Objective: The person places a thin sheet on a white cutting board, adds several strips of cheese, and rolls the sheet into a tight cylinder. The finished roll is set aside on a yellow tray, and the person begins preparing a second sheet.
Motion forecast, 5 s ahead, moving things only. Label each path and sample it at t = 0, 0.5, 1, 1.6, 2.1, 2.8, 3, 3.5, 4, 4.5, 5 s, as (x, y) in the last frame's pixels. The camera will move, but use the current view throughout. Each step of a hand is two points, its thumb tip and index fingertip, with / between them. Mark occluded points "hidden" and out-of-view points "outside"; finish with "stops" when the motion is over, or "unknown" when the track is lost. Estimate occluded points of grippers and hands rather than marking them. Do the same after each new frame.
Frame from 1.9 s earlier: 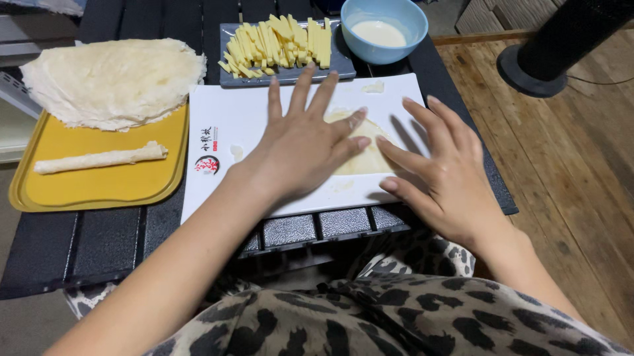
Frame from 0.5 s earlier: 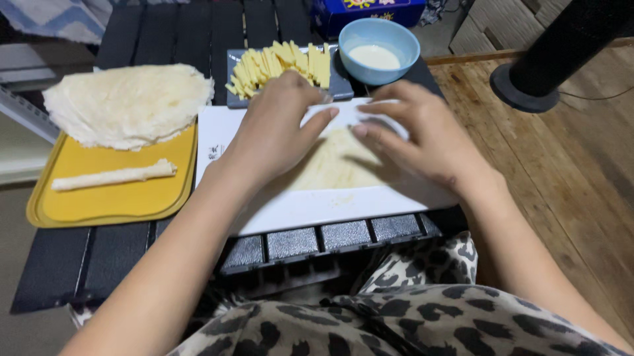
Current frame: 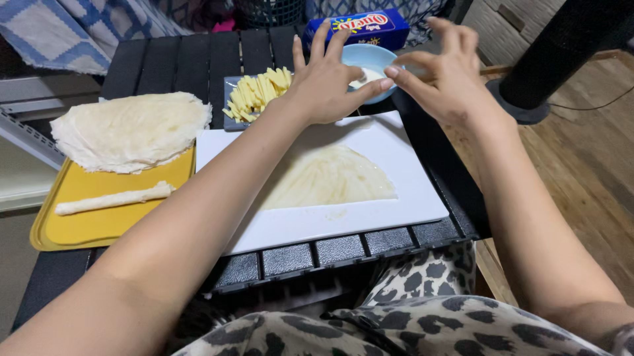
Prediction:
left hand: (385, 92)/(361, 83) (379, 113)/(356, 90) (342, 123)/(331, 94) (287, 202)/(278, 161) (316, 196)/(294, 156) (294, 198)/(278, 163) (302, 187)/(285, 150) (332, 180)/(324, 144) (316, 205)/(304, 166) (303, 215)/(300, 176) (276, 195)/(269, 156)
right hand: (393, 80)/(401, 67) (385, 63)/(384, 82) (418, 79)/(369, 91) (307, 183)/(297, 157) (323, 189)/(321, 150) (292, 197)/(291, 154) (310, 178)/(313, 143) (326, 181)/(331, 140) (331, 204)/(330, 159) (335, 218)/(325, 175) (273, 197)/(279, 149)

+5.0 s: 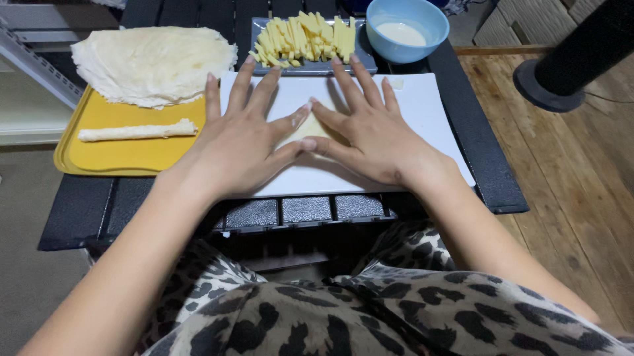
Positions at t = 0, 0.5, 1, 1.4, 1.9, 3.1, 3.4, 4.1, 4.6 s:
left hand: (313, 145)/(306, 105) (293, 172)/(291, 137) (293, 169)/(292, 130) (282, 189)/(282, 151) (291, 176)/(289, 131) (430, 77)/(410, 46) (430, 75)/(400, 52) (375, 101)/(374, 68) (354, 174)/(345, 123)
right hand: (309, 147)/(316, 101) (309, 165)/(304, 112) (304, 173)/(304, 113) (311, 204)/(297, 140) (413, 198)/(402, 142) (429, 30)/(423, 43) (427, 23)/(428, 52) (474, 58)/(400, 65) (378, 160)/(370, 118)

